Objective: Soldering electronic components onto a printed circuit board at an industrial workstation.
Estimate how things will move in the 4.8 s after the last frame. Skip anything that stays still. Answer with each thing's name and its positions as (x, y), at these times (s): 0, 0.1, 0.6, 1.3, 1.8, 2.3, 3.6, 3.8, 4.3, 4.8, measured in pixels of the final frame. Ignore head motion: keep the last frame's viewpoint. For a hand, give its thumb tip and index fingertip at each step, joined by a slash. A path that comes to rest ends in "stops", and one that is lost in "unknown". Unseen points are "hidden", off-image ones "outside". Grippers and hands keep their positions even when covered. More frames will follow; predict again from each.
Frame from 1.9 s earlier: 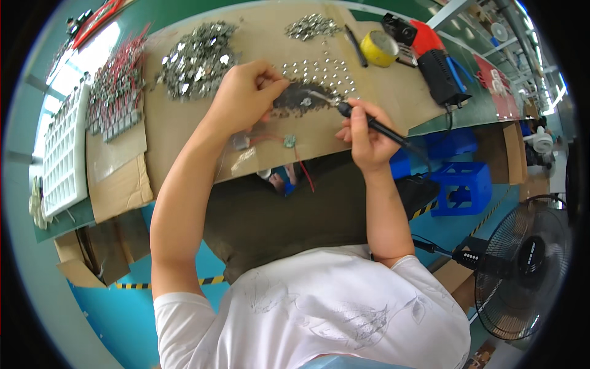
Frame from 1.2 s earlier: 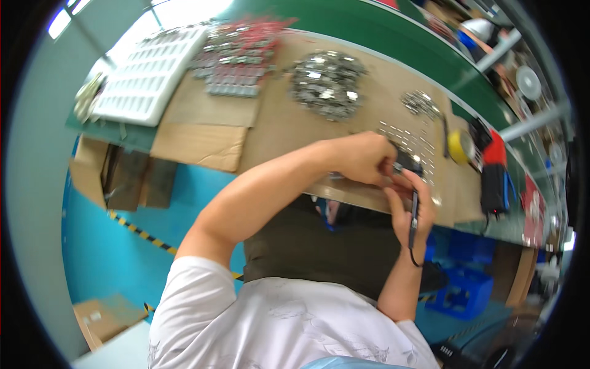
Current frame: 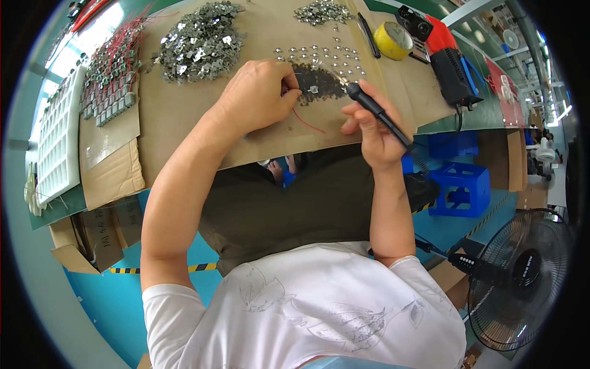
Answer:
black soldering iron: (372, 106) (380, 113) (374, 114) (378, 115) (374, 116) (376, 98) (348, 105) (354, 106) stops
small green circuit board with red wires and gray battery: (295, 111) (295, 111) (299, 108) (300, 108) (298, 108) (298, 106) (293, 110) (301, 110) (299, 108) (269, 100)
left hand: (293, 92)/(289, 89) (295, 93)/(289, 86) (297, 90)/(290, 86) (294, 87)/(289, 86) (294, 90)/(289, 89) (296, 89)/(287, 85) (289, 93)/(280, 88) (298, 95)/(290, 89) (299, 94)/(291, 88) (287, 64)/(272, 49)
right hand: (357, 109)/(360, 84) (366, 107)/(365, 93) (357, 103)/(354, 96) (360, 102)/(356, 95) (357, 104)/(353, 97) (356, 84)/(358, 72) (329, 96)/(327, 78) (338, 100)/(335, 83) stops

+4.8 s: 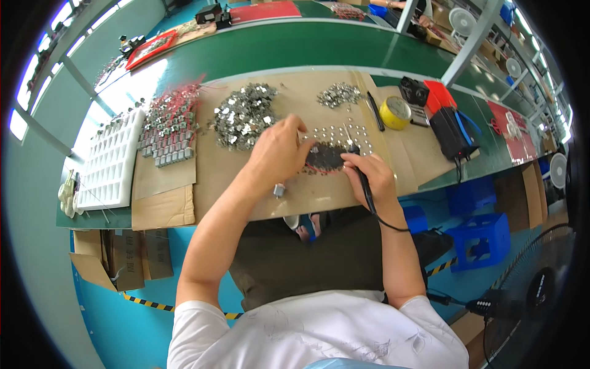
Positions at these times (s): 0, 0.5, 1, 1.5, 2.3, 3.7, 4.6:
black soldering iron: (361, 175) (386, 169) (391, 186) stops
small green circuit board with red wires and gray battery: (297, 170) (325, 170) hidden hidden hidden hidden hidden
thin solder wire: hidden (332, 153) (334, 166) hidden hidden hidden (334, 165)
left hand: (310, 141)/(299, 129) (324, 154)/(320, 152) (326, 164)/(322, 161) (326, 167)/(322, 164) (329, 168)/(326, 166) (330, 166)/(326, 163) (329, 162)/(325, 160)
right hand: (350, 168)/(347, 156) (371, 166)/(374, 150) (381, 174)/(377, 172) stops

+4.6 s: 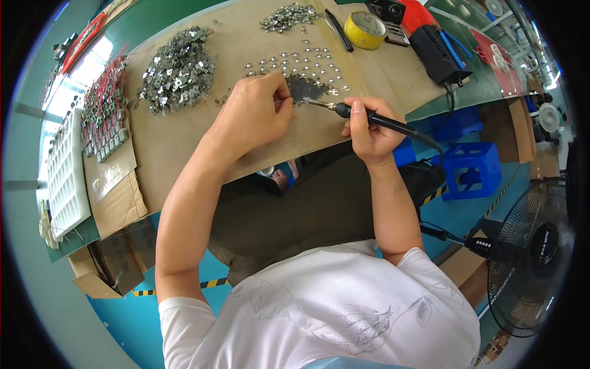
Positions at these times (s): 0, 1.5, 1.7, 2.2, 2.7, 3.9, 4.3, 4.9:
black soldering iron: (370, 116) (390, 119) (375, 117) (372, 116) (372, 117) (382, 65) (297, 26) (235, 12)
left hand: (289, 98)/(283, 96) (303, 105)/(298, 100) (290, 104)/(286, 99) (292, 102)/(288, 98) (293, 101)/(289, 99) (294, 109)/(291, 105) (297, 108)/(295, 104) (301, 114)/(299, 106)
right hand: (352, 103)/(350, 104) (375, 106)/(368, 103) (359, 103)/(354, 101) (355, 103)/(351, 103) (354, 103)/(351, 103) (373, 55)/(372, 38) (277, 24)/(263, 19) (225, 20)/(214, 11)

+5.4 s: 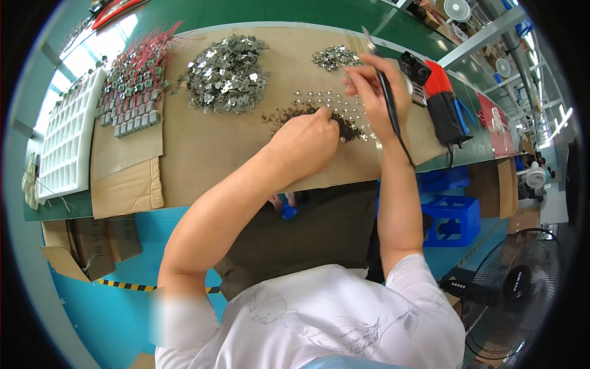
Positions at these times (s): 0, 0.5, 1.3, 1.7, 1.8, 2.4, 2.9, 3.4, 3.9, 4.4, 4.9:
black soldering iron: (384, 83) (376, 121) (374, 128) (368, 134) (368, 135) (331, 143) (328, 140) (333, 136) (341, 136) (358, 138) (354, 138)
small green circuit board with red wires and gray battery: hidden (285, 131) (74, 82) hidden hidden hidden hidden hidden hidden hidden hidden
small green circuit board with red wires and gray battery: hidden hidden hidden hidden hidden hidden (104, 145) (151, 159) (288, 159) (301, 163) (301, 163)
left hand: (326, 143)/(323, 138) (286, 136)/(269, 130) (74, 81)/(70, 91) (71, 95)/(67, 106) (75, 91)/(73, 97) (102, 130)/(99, 130) (99, 124)/(95, 131) (161, 152)/(160, 142) (249, 164)/(251, 144) (301, 84)/(293, 88) (307, 98)/(301, 102)
right hand: (354, 76)/(359, 58) (359, 112)/(362, 98) (360, 119)/(358, 108) (351, 127)/(350, 115) (342, 130)/(349, 118) (321, 140)/(323, 131) (319, 138)/(321, 129) (323, 138)/(328, 124) (330, 135)/(334, 123) (344, 136)/(342, 120) (338, 137)/(337, 120)

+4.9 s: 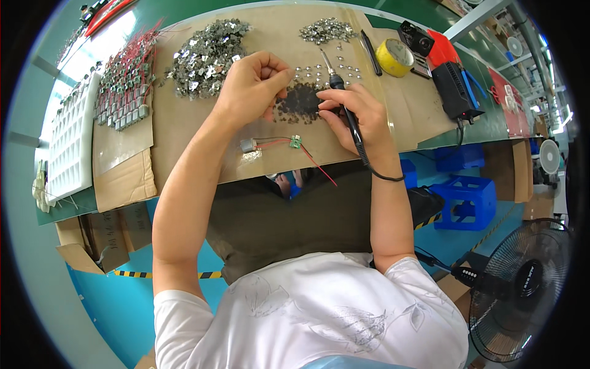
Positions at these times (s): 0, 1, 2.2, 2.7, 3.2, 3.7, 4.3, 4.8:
black soldering iron: (348, 111) (380, 141) (377, 137) (377, 138) (382, 131) (355, 135) (349, 145) (385, 141)
small green circuit board with red wires and gray battery: (295, 141) (295, 141) (295, 141) (295, 141) (295, 141) (312, 123) (291, 124) (303, 127)
thin solder wire: (299, 70) (309, 108) (309, 110) (311, 112) hidden hidden (296, 99) (303, 103)
left hand: (292, 72)/(287, 77) (294, 107)/(290, 105) (296, 111)/(293, 107) (301, 111)/(295, 107) (299, 134)/(296, 121) (308, 131)/(307, 118) (303, 114)/(297, 116) (300, 113)/(296, 107)
right hand: (331, 111)/(326, 93) (363, 126)/(362, 124) (361, 122)/(360, 122) (361, 123)/(360, 122) (364, 119)/(364, 108) (329, 130)/(333, 112) (329, 133)/(329, 123) (365, 130)/(365, 121)

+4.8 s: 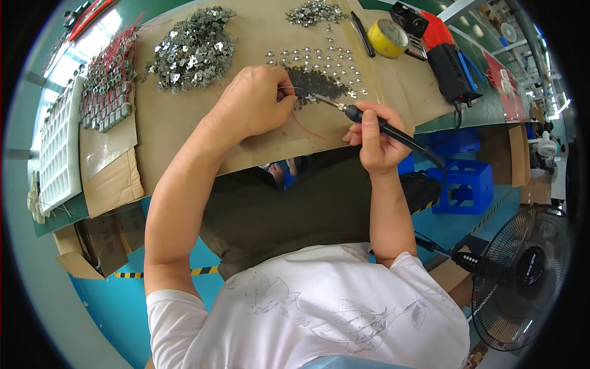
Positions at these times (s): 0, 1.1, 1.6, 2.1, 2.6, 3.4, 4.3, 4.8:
black soldering iron: (381, 125) (374, 123) (392, 120) (374, 108) (350, 113) (348, 110) (386, 126) (384, 126)
small green circuit board with red wires and gray battery: (293, 113) hidden (297, 111) (296, 111) (297, 111) (266, 96) hidden hidden
thin solder wire: (291, 88) hidden (295, 88) (293, 88) (293, 87) (265, 73) (314, 100) (314, 101)
small square metal contact plate: (312, 97) (312, 97) (312, 97) (312, 97) (312, 97) (284, 80) hidden hidden
right hand: (359, 113)/(359, 104) (356, 107)/(351, 105) (379, 107)/(375, 97) (359, 96)/(358, 84) (333, 102)/(329, 89) (332, 98)/(328, 87) (368, 112)/(368, 108) (366, 112)/(366, 110)

